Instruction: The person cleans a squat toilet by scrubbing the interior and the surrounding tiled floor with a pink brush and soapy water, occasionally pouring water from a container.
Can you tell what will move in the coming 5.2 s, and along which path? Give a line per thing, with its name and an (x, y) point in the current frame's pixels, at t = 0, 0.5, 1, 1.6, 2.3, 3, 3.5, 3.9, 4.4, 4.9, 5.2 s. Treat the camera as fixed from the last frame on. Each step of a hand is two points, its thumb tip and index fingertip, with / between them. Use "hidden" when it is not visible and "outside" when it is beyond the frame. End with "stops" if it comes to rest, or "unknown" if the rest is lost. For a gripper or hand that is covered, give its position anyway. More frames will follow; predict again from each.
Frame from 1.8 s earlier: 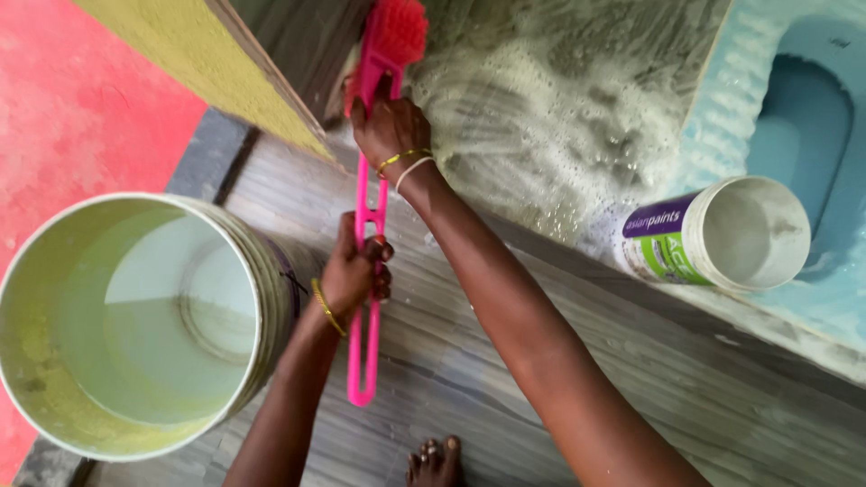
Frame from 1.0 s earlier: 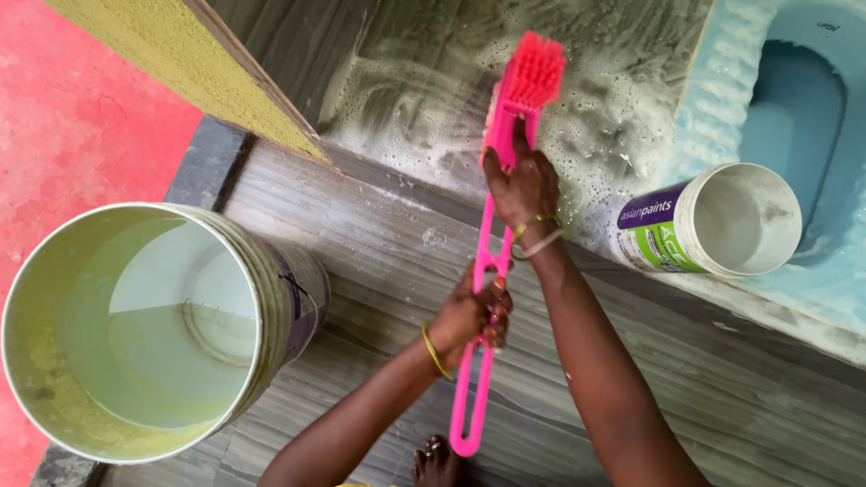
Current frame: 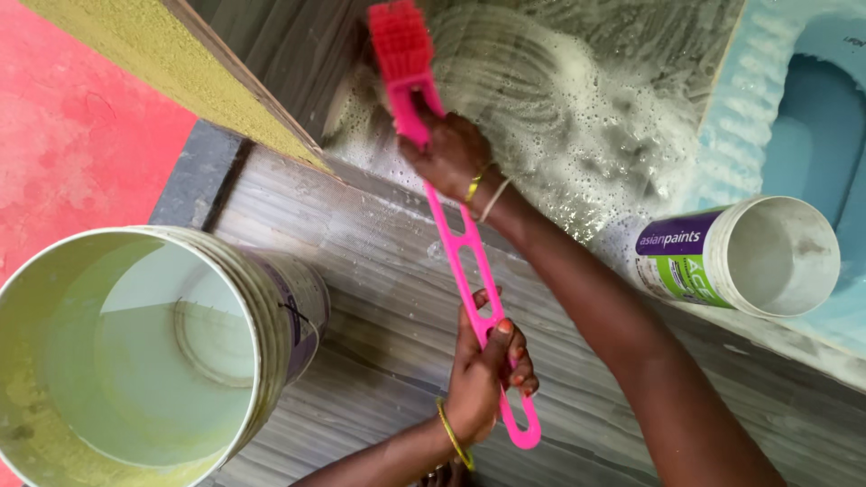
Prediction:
pink long-handled scrub brush: (456, 227) (466, 202) (555, 231) (488, 215) (470, 258) (550, 342) (537, 339) (492, 270) (562, 237) (605, 210) (598, 209)
left hand: (500, 311)/(484, 275) (504, 299)/(494, 278) (532, 348)/(535, 324) (500, 328)/(501, 313) (510, 363)/(520, 368) (546, 382)/(563, 405) (533, 376)/(545, 390) (502, 336)/(514, 339) (541, 299)/(551, 302) (590, 265)/(600, 235) (593, 267)/(599, 236)
right hand: (404, 127)/(423, 102) (412, 120)/(438, 117) (539, 137)/(569, 95) (461, 122)/(483, 98) (445, 178)/(471, 127) (525, 250)/(560, 203) (514, 246)/(553, 199) (476, 179)/(517, 129) (666, 201)/(663, 205) (682, 227)/(667, 254) (697, 279)/(730, 241)

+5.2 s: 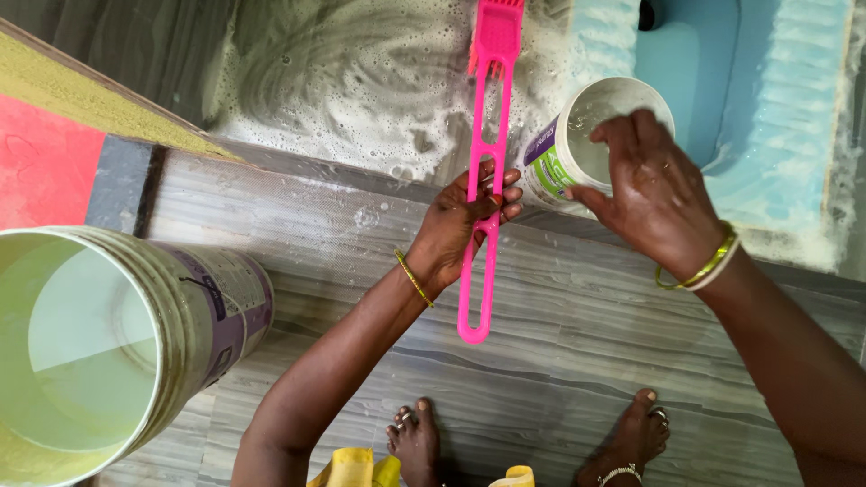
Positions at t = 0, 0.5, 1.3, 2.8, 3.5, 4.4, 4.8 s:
pink long-handled scrub brush: (489, 139) (477, 144) (490, 149) (636, 239) (644, 256) (661, 226) (636, 229)
small white Asian Paints container: (598, 142) (603, 78) (355, 75) (482, 139) (520, 255) (545, 264) (557, 264)
left hand: (498, 197)/(498, 165) (484, 203)/(471, 155) (490, 229)/(496, 209) (502, 187)/(506, 180) (515, 311)/(542, 291) (576, 297)/(576, 262) (626, 211)/(672, 153)
right hand: (576, 181)/(595, 135) (563, 144)/(565, 133) (394, 122)/(392, 106) (589, 226)/(601, 169) (610, 244)/(620, 187) (621, 216)/(638, 159) (606, 215)/(617, 182)

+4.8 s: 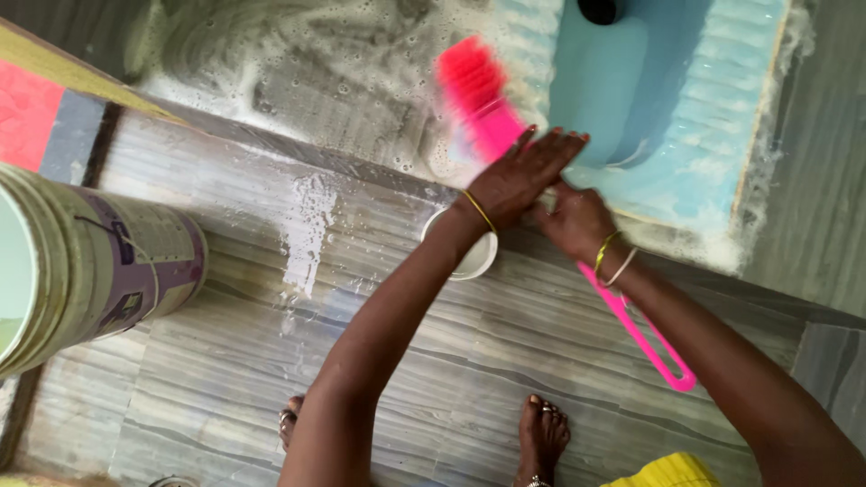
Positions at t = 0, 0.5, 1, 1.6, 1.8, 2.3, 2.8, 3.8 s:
pink long-handled scrub brush: (566, 221) (564, 218) (545, 204) (503, 226) (566, 248) (575, 268) (530, 241) (414, 169)
left hand: (545, 198)/(582, 139) (560, 214)/(568, 175) (548, 223)/(548, 191) (513, 243)/(511, 214) (557, 255)/(576, 222) (559, 299)/(574, 240) (523, 262)/(529, 220) (411, 181)/(413, 155)
right hand: (534, 204)/(552, 172) (572, 274)/(564, 259) (554, 259)/(546, 249) (526, 288)/(519, 268) (569, 300)/(563, 288) (572, 308)/(553, 299) (535, 286)/(530, 282) (423, 215)/(426, 215)

